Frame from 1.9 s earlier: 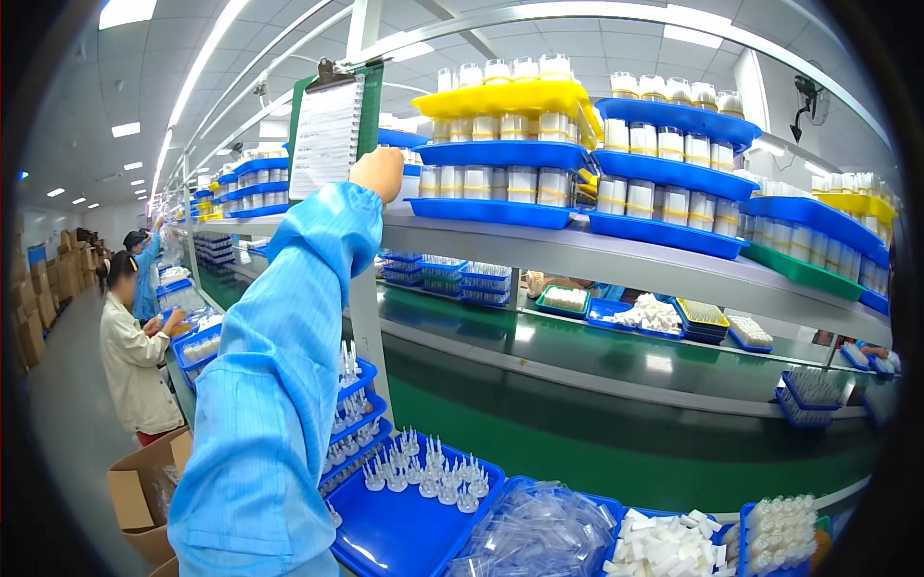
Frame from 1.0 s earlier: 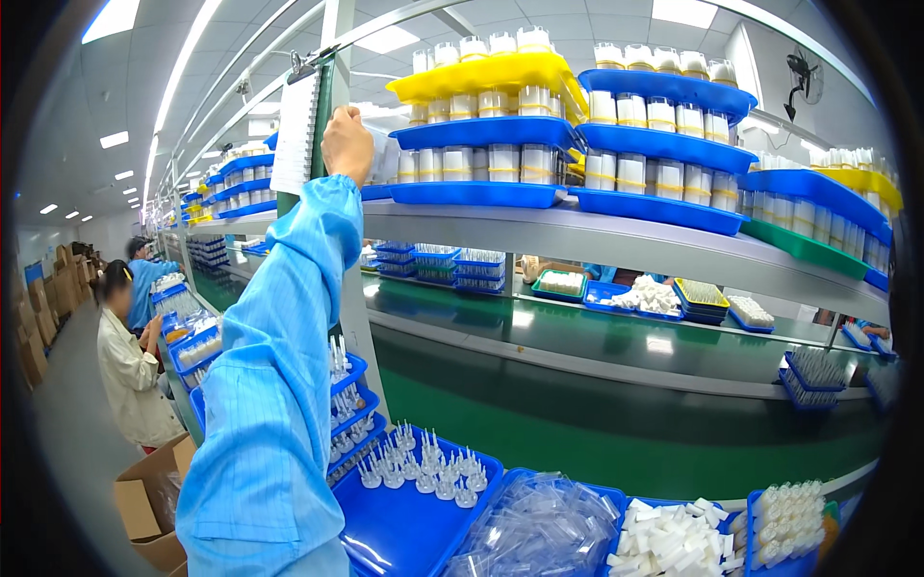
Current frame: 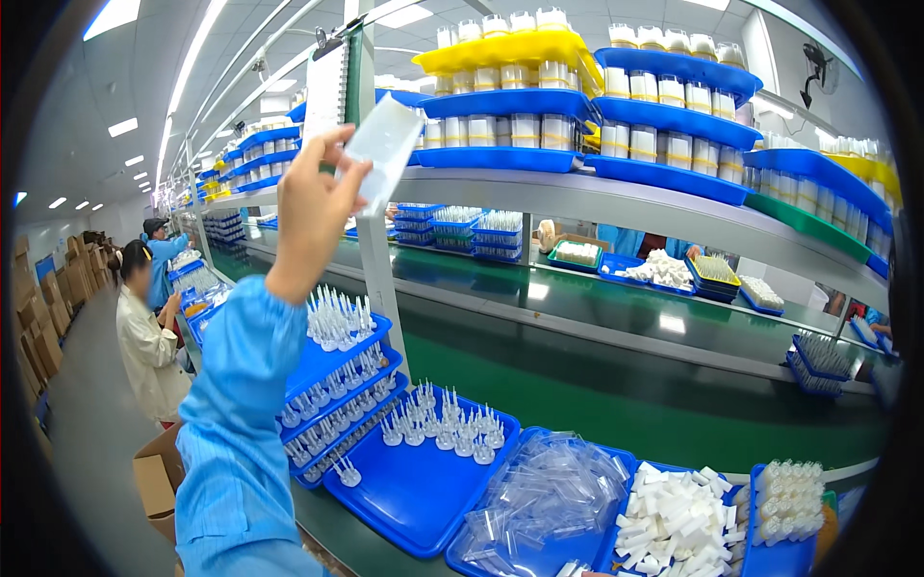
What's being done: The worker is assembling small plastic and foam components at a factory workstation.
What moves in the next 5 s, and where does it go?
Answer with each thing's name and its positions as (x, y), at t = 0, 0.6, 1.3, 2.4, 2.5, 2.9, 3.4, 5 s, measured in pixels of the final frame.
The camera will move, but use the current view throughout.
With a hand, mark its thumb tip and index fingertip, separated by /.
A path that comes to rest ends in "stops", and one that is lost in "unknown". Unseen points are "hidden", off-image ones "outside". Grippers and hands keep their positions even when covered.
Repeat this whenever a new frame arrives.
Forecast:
clear plastic box: (381, 151) (523, 527) (554, 542) (392, 39) (390, 42) (384, 70) (396, 109) hidden
metal tweezers: hidden (518, 532) (581, 544) hidden hidden hidden hidden (689, 563)
green clipboard with paper: (331, 89) (331, 89) (331, 89) (331, 89) (331, 89) (335, 149) (341, 68) hidden
left hand: (362, 166)/(353, 129) outside/(479, 576) outside (363, 47)/(351, 44) (364, 46)/(350, 44) (360, 69)/(356, 72) (385, 75)/(374, 72) (527, 494)/(538, 466)
right hand: outside (595, 565)/(586, 546) (602, 555)/(608, 542) (649, 563)/(659, 554) (647, 563)/(658, 554) (644, 565)/(654, 556) (640, 569)/(651, 559) (675, 574)/(682, 561)

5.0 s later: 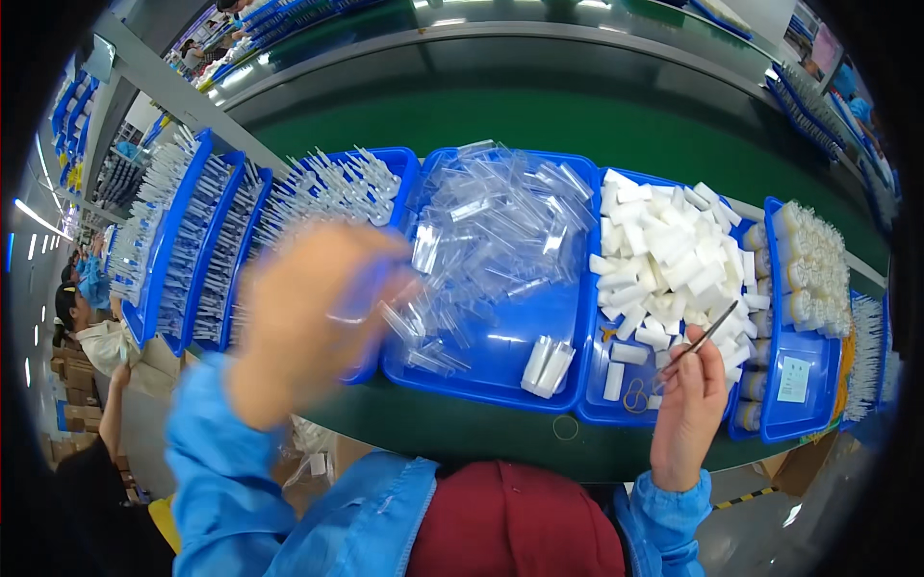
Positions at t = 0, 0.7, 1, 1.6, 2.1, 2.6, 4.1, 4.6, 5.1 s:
metal tweezers: (700, 339) (676, 398) (655, 410) (633, 409) (603, 426) (650, 414) (655, 380) (647, 409) (649, 402)
foam and clear plastic bundle: (547, 366) (543, 419) (545, 431) (551, 435) (551, 433) (553, 434) (581, 432) (547, 448) (538, 449)
left hand: (388, 275)/(377, 225) (550, 433)/(558, 392) (570, 461)/(564, 422) (568, 467)/(566, 432) (568, 463)/(562, 428) (571, 461)/(559, 412) (554, 444)/(553, 377) (571, 481)/(581, 448) (556, 481)/(575, 457)
right hand: (684, 358)/(689, 331) (661, 398)/(666, 384) (637, 412)/(646, 397) (598, 424)/(611, 405) (586, 429)/(601, 413) (624, 420)/(636, 403) (647, 392)/(651, 374) (621, 419)/(633, 396) (615, 409)/(630, 391)

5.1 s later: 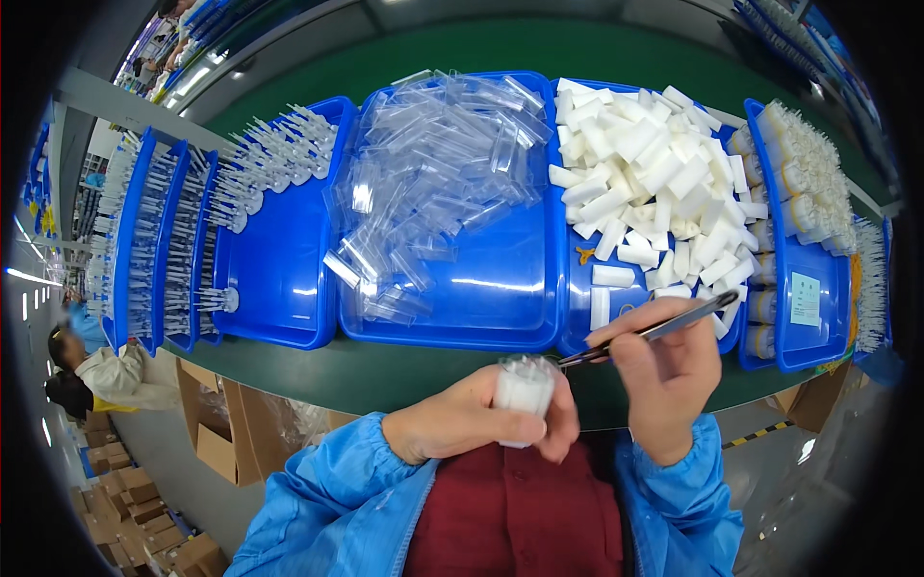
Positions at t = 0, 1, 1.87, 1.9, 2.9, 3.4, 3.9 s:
metal tweezers: (650, 330) (619, 353) (614, 373) (614, 368) (601, 380) (561, 278) (506, 271)
foam and clear plastic bundle: (523, 397) (537, 409) (514, 420) (514, 420) (509, 422) (493, 411) (487, 417)
left hand: (547, 434)/(569, 403) (570, 450)/(571, 413) (522, 454)/(560, 428) (519, 454)/(559, 428) (513, 449)/(541, 429) (514, 428)/(522, 399) (524, 398)/(534, 367)
right hand: (609, 341)/(626, 317) (576, 382)/(586, 349) (562, 393)/(577, 356) (562, 393)/(579, 355) (551, 404)/(564, 386) (558, 320)/(571, 297) (482, 453)/(481, 362)

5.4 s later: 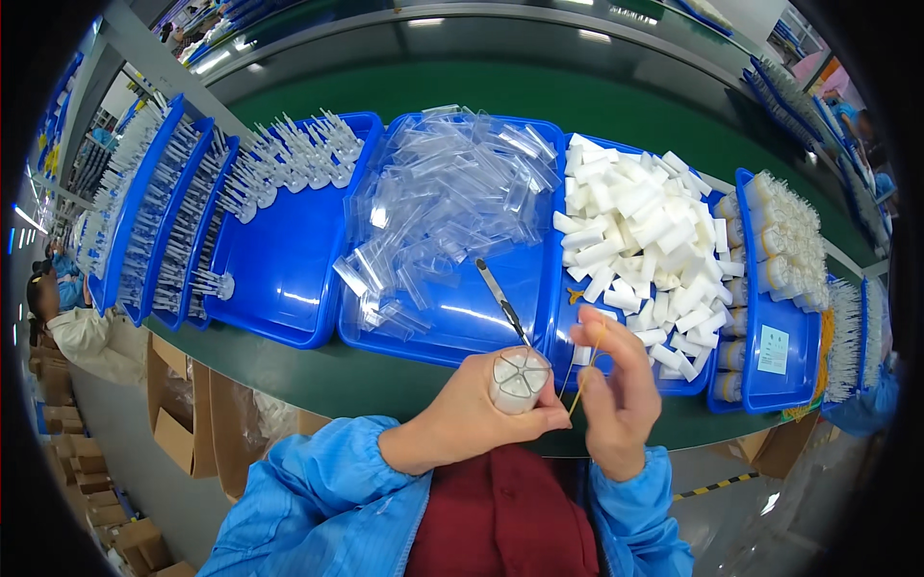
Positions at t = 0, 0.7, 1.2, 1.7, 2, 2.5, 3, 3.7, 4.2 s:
foam and clear plastic bundle: (518, 379) (481, 350) (539, 392) (569, 368) (540, 403) (528, 402) (609, 404) (815, 323) (815, 323)
yellow rubber band: (575, 378) (553, 336) (562, 359) (570, 381) (541, 415) (532, 414) hidden hidden hidden
left hand: (560, 420)/(546, 401) (550, 356)/(530, 312) (551, 404)/(536, 288) (536, 428)/(539, 324) (524, 451)/(535, 348) (520, 449)/(520, 358) (565, 434)/(575, 347) (420, 463)/(414, 463) (373, 463)/(367, 458)
right hand: (578, 396)/(588, 334) (696, 320)/(639, 283) (533, 417)/(545, 346) (550, 410)/(577, 370) (551, 463)/(594, 358) (534, 460)/(560, 361) (592, 422)/(641, 372) (787, 347)/(798, 332) (630, 342)/(627, 329)

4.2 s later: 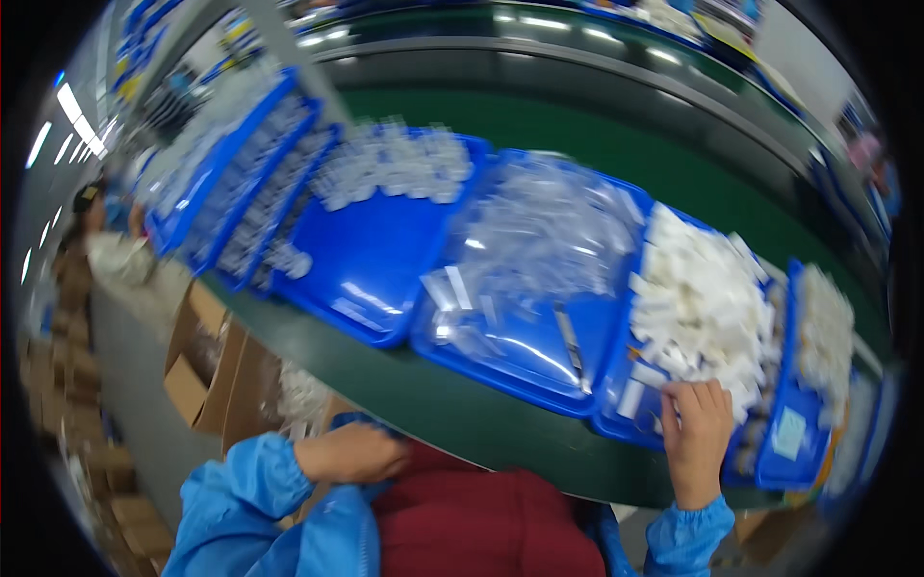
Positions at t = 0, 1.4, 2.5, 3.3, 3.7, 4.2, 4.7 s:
white pronged plastic holder: (292, 261) (558, 413) (563, 398) (585, 423) (587, 419) (597, 429) (580, 411)
white foam piece: (650, 375) (627, 376) (567, 397) (593, 435) (587, 434) hidden hidden
white foam piece: (631, 400) (631, 400) (618, 401) (604, 406) (605, 410) hidden hidden
left hand: (397, 469)/(392, 463) (522, 445)/(540, 434) (530, 421)/(554, 413) (537, 453)/(569, 451) (541, 445)/(573, 445) (546, 449)/(574, 423) (534, 434)/(562, 429)
right hand: (669, 403)/(670, 390) (638, 372)/(642, 349) (620, 407)/(630, 404) (625, 400)/(624, 381) (625, 405)/(624, 378) (603, 427)/(607, 401) (674, 430)/(673, 419)

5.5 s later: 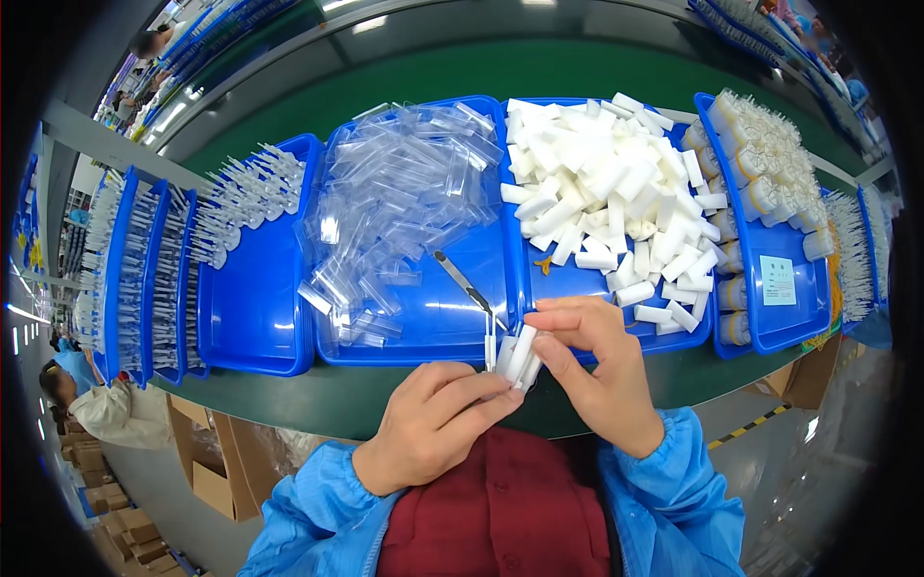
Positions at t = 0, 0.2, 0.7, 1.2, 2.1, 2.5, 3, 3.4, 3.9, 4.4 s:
white foam piece: (521, 353) (514, 371) hidden hidden hidden hidden hidden hidden hidden hidden
white foam piece: (653, 313) (653, 313) (649, 314) (596, 328) (530, 359) (519, 372) hidden hidden hidden hidden
white foam piece: (634, 293) (634, 293) (634, 293) (634, 293) (634, 293) (634, 293) (629, 295) (632, 291) (611, 309) (520, 349)
left hand: (485, 405)/(512, 396) (482, 394)/(488, 373) (483, 399)/(499, 386) (488, 401)/(512, 388) (502, 430)/(529, 407) (501, 414)/(508, 392) (477, 398)/(494, 387) (483, 400)/(502, 390) (488, 416)/(518, 400) (493, 424)/(524, 404)
right hand: (541, 347)/(537, 323) (533, 372)/(521, 345) (658, 322)/(653, 304) (599, 333)/(593, 296) (552, 331)/(546, 314) (533, 364)/(521, 339) (649, 313)/(637, 290) (641, 310)/(632, 282) (611, 315)/(608, 283) (538, 342)/(539, 313)

